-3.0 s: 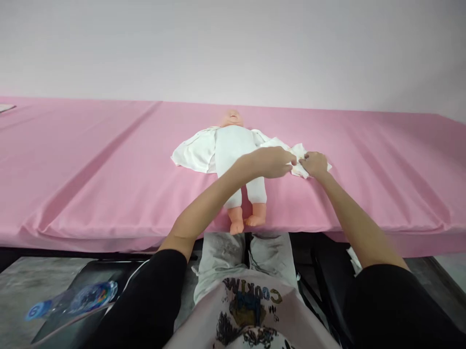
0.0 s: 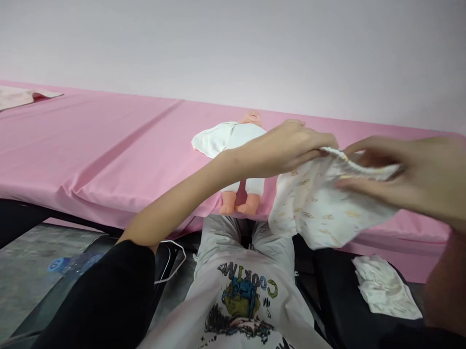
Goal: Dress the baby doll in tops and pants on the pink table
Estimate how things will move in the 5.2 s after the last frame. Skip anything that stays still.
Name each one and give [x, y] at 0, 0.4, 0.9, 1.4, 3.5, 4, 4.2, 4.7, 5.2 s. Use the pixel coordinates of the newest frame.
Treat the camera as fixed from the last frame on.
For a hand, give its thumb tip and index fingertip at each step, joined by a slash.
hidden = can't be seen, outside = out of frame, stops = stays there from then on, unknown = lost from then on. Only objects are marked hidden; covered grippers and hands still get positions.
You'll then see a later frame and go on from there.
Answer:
white patterned baby pants: [328, 202] [309, 223] [315, 208] [313, 169] [303, 170] [312, 145] [317, 142] [287, 153] [283, 154]
left hand: [324, 151]/[323, 165] [323, 206]/[317, 191] [314, 190]/[309, 197] [294, 146]/[309, 141] [306, 108]/[306, 124] [279, 115]/[288, 116] [235, 157]/[253, 152] [233, 197]/[248, 192] [245, 200]/[247, 200]
right hand: [339, 180]/[353, 169] [343, 188]/[334, 194] [323, 203]/[319, 197] [326, 163]/[333, 158] [314, 149]/[307, 162] [310, 85]/[309, 95] [293, 123]/[302, 124] [281, 146]/[277, 143] [275, 144]/[270, 143]

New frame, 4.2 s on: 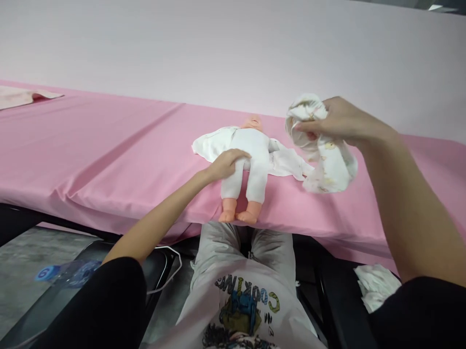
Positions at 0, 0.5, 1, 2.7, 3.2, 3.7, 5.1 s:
white patterned baby pants: [322, 150] [290, 160] [286, 161] [253, 177] [249, 179] [250, 182] [248, 192]
baby doll: [249, 152] [249, 152] [242, 151] hidden hidden [248, 137] [253, 137]
left hand: [237, 163]/[255, 157] [234, 203]/[249, 199] [247, 208]/[248, 207] unknown
right hand: [297, 130]/[306, 131] [284, 153]/[280, 149] [278, 150]/[273, 150] [251, 149]/[249, 135] [247, 166]/[241, 157] [251, 157]/[249, 147] [232, 177]/[229, 173]

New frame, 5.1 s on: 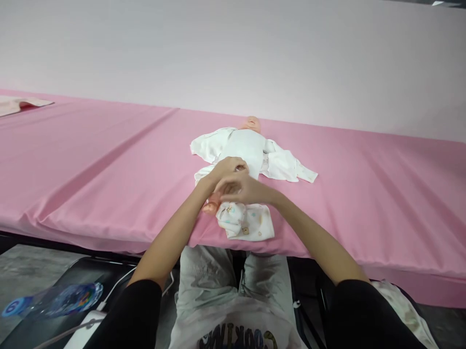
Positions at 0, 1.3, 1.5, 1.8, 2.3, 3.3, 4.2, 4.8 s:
white patterned baby pants: [240, 213] [240, 202] [240, 194] [239, 194] [240, 192] [237, 187] [235, 186] [234, 180]
left hand: [243, 174]/[244, 177] [240, 169]/[232, 166] [241, 169]/[238, 167] [237, 164]/[239, 158] [241, 181]/[242, 174] [240, 165]/[242, 168] [243, 168]/[245, 169] [240, 161]/[242, 162]
right hand: [220, 199]/[217, 194] [233, 177]/[237, 172] [238, 165]/[238, 168] [231, 182]/[232, 175] [240, 167]/[238, 166] [235, 176]/[235, 170] [241, 169]/[238, 166] [238, 172]/[237, 166]

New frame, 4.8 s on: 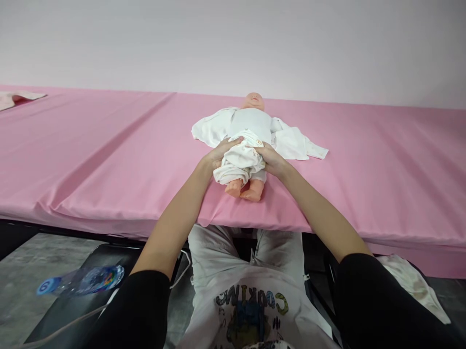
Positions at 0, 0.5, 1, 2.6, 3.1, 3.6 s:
left hand: [246, 138]/[248, 140] [245, 142]/[249, 142] [246, 150]/[249, 142] [250, 155]/[253, 143] [252, 152]/[254, 142] [243, 155]/[254, 143]
right hand: [244, 150]/[243, 143] [245, 151]/[246, 149] [248, 148]/[246, 145] [250, 145]/[250, 145] [253, 155]/[250, 145] [260, 148]/[252, 143]

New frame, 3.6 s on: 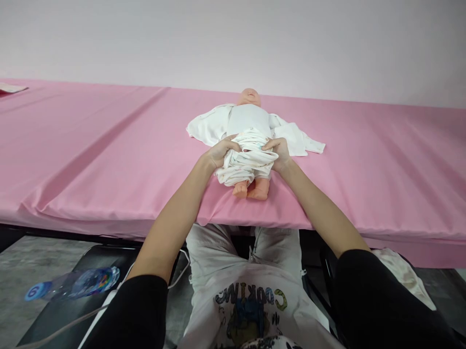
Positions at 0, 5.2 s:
left hand: [241, 152]/[252, 140] [256, 150]/[248, 147]
right hand: [259, 145]/[250, 140] [259, 193]/[260, 182]

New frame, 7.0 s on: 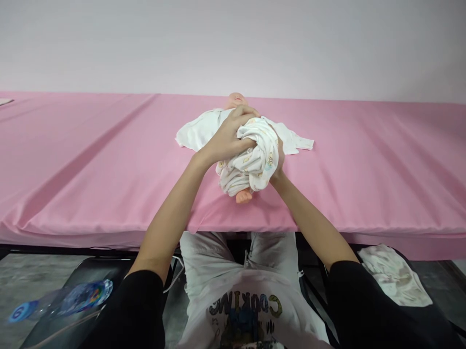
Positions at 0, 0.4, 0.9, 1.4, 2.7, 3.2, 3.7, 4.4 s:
white patterned baby pants: [252, 157] [243, 160] [239, 160] [244, 158] [256, 162] [259, 168] [268, 166] [264, 172]
baby doll: [238, 118] [233, 121] [233, 122] [233, 122] [235, 129] stops
left hand: [254, 144]/[263, 133] [249, 144]/[255, 133] [242, 150]/[248, 138] [240, 146]/[231, 146] [252, 165]/[263, 139] [259, 177]/[266, 166] [265, 181]/[276, 162] [269, 178]/[276, 158]
right hand: [268, 130]/[247, 123] [246, 152]/[246, 127] [248, 152]/[246, 140] [249, 149]/[260, 144] [265, 151]/[259, 127] [273, 164]/[262, 139] [279, 156]/[268, 129] [276, 173]/[269, 149]

